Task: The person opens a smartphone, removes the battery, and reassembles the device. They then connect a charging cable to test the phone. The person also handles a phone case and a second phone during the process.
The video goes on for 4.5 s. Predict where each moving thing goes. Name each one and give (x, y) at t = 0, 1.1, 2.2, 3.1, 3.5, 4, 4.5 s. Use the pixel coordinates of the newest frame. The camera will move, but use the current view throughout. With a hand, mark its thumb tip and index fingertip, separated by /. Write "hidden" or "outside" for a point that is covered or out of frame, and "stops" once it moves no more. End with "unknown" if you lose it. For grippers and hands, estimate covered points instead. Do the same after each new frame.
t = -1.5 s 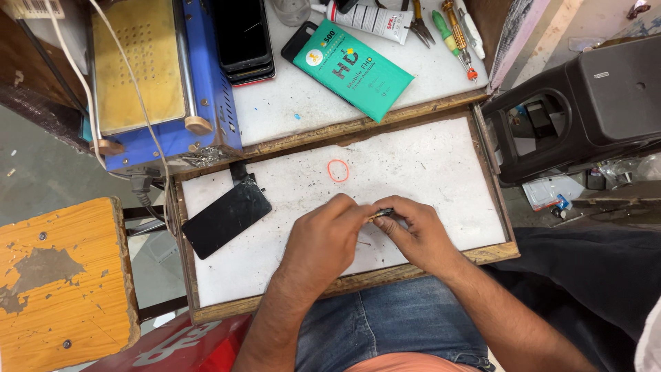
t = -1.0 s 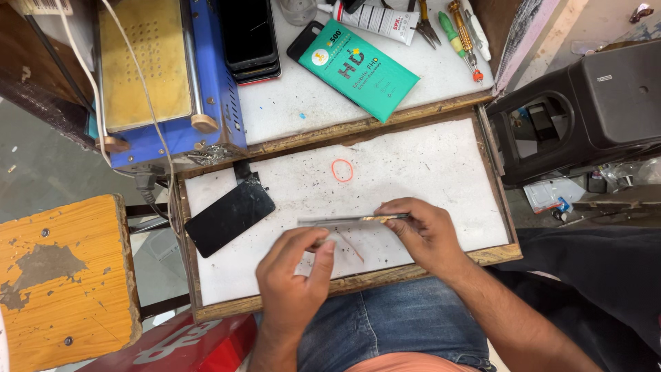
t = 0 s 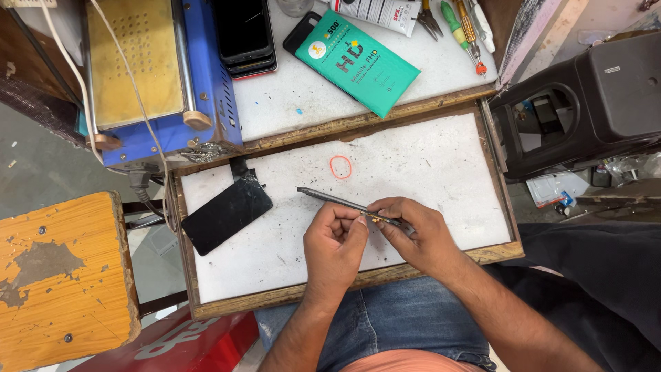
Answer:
left hand: (363, 220)/(361, 219) (357, 215)/(353, 215) (348, 212)/(347, 206) (350, 217)/(356, 209) (357, 216)/(361, 209) (356, 216)/(360, 210) (362, 218)/(368, 212)

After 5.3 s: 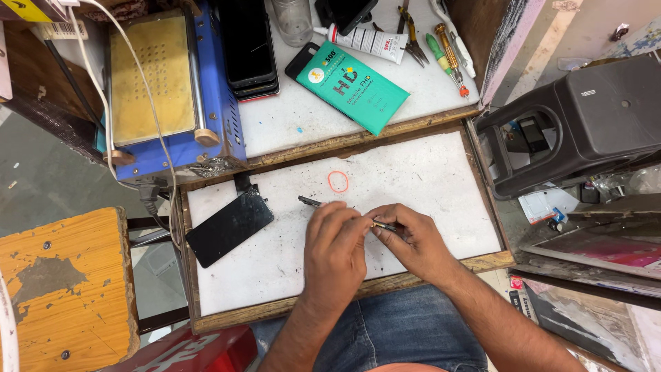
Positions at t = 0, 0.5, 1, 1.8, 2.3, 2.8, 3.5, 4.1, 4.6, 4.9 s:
opened smartphone with exposed battery: (349, 214) (350, 213) (348, 216) (349, 215) (356, 214) (363, 214) (356, 225) (361, 224) stops
left hand: (366, 228)/(368, 219) (365, 225)/(371, 215) (366, 227)/(372, 216) (366, 224)/(372, 215) (320, 222)/(319, 217) (288, 226)/(284, 227) (213, 179)/(209, 180) (371, 212)/(365, 208) (374, 227)/(370, 214) (373, 225)/(369, 213)
right hand: (377, 231)/(379, 225) (376, 231)/(374, 221) (377, 232)/(375, 222) (379, 232)/(377, 222) (378, 230)/(375, 215) (397, 204)/(386, 198) (389, 216)/(379, 211) (385, 221)/(377, 215) (384, 222)/(380, 221) (385, 221)/(379, 220)

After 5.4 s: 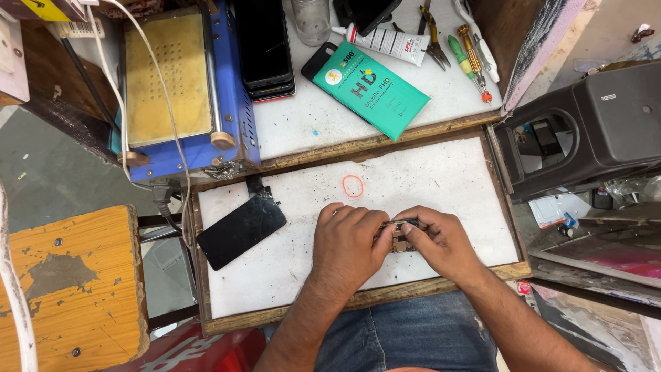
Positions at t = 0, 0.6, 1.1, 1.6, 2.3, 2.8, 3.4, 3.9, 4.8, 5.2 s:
opened smartphone with exposed battery: (376, 234) (377, 237) (371, 242) (377, 226) (379, 229) (381, 230) (372, 232) (361, 221) (377, 221) (373, 218)
left hand: (393, 229)/(383, 221) (380, 239)/(372, 227) (370, 245)/(364, 234) (368, 230)/(360, 219) (378, 217)/(375, 214) (381, 216)/(375, 218) (356, 209)/(362, 215) (334, 221)/(331, 205) (347, 232)/(344, 205) (338, 223)/(344, 207)
right hand: (404, 228)/(394, 225) (409, 231)/(396, 229) (397, 239)/(389, 226) (412, 220)/(402, 193) (409, 222)/(398, 199) (409, 223)/(399, 196) (397, 239)/(400, 187) (402, 228)/(402, 184) (414, 226)/(396, 204) (420, 237)/(406, 209)

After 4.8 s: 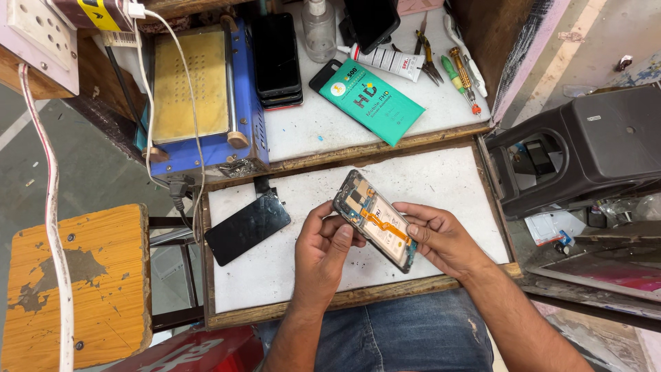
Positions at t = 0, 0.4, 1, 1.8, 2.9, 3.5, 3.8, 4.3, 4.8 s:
opened smartphone with exposed battery: (376, 221) (371, 219) (367, 221) (353, 238) (344, 233) (348, 247) (345, 256) stops
orange rubber band: (353, 188) (353, 188) (353, 188) (353, 188) (353, 188) (348, 168) (350, 168) stops
left hand: (348, 227)/(345, 204) (340, 220)/(346, 207) (338, 219)/(344, 207) (356, 211)/(357, 197) (353, 273)/(340, 230) (349, 278)/(338, 246) (348, 276)/(336, 246) (349, 276)/(336, 248) (324, 258)/(309, 235)
right hand: (410, 228)/(394, 208) (416, 238)/(403, 212) (410, 244)/(399, 216) (445, 202)/(438, 192) (376, 209)/(370, 202) (364, 180)/(356, 167) (359, 172)/(354, 165) (360, 175)/(356, 164) (390, 183)/(378, 168)

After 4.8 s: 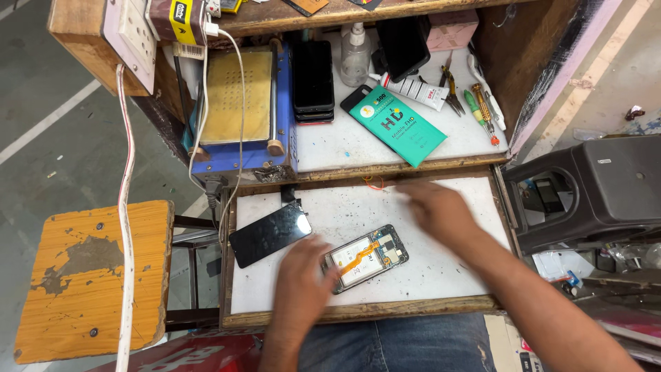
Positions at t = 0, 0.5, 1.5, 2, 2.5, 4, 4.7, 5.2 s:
orange rubber band: (374, 185) (374, 185) (367, 186) (478, 198) (449, 117) stops
wooden drawer with white foam lining: (370, 241) (369, 242) (371, 254) stops
left hand: (340, 269)/(327, 245) (228, 220)/(214, 214) (324, 243)/(319, 232) (354, 246)/(347, 232) (353, 248)/(347, 235) (349, 197)/(358, 193) (357, 191)/(357, 181) (275, 173)/(263, 182)
right hand: (408, 203)/(398, 187) (507, 240)/(515, 214) (369, 201)/(370, 186) (488, 202)/(490, 197) (486, 124)/(488, 106) (415, 217)/(416, 214) stops

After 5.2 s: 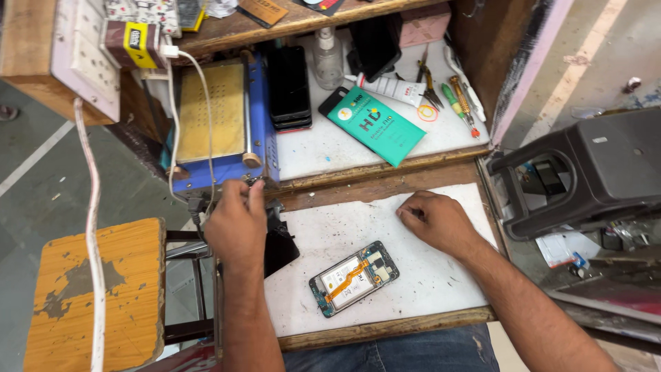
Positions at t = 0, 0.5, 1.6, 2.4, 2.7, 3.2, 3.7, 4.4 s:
opened smartphone with exposed battery: (354, 279) (357, 277) (382, 246) (381, 245) (379, 244) (376, 237) (386, 226) (386, 226)
detached black phone screen: (277, 250) (277, 250) (277, 250) (277, 250) (277, 250) (277, 250) (253, 261) (257, 231)
left hand: (256, 184)/(246, 194) (358, 308)/(349, 261) (382, 251)/(376, 242) (382, 245)/(378, 241) (361, 260)/(360, 252) (377, 271)/(375, 252) (306, 258)/(295, 242) (285, 249)/(263, 229)
right hand: (401, 215)/(404, 212) (403, 214)/(402, 211) (394, 254)/(386, 236) (395, 253)/(387, 237) (410, 228)/(401, 206) (398, 246)/(390, 211) (442, 222)/(431, 203) (422, 260)/(426, 218)

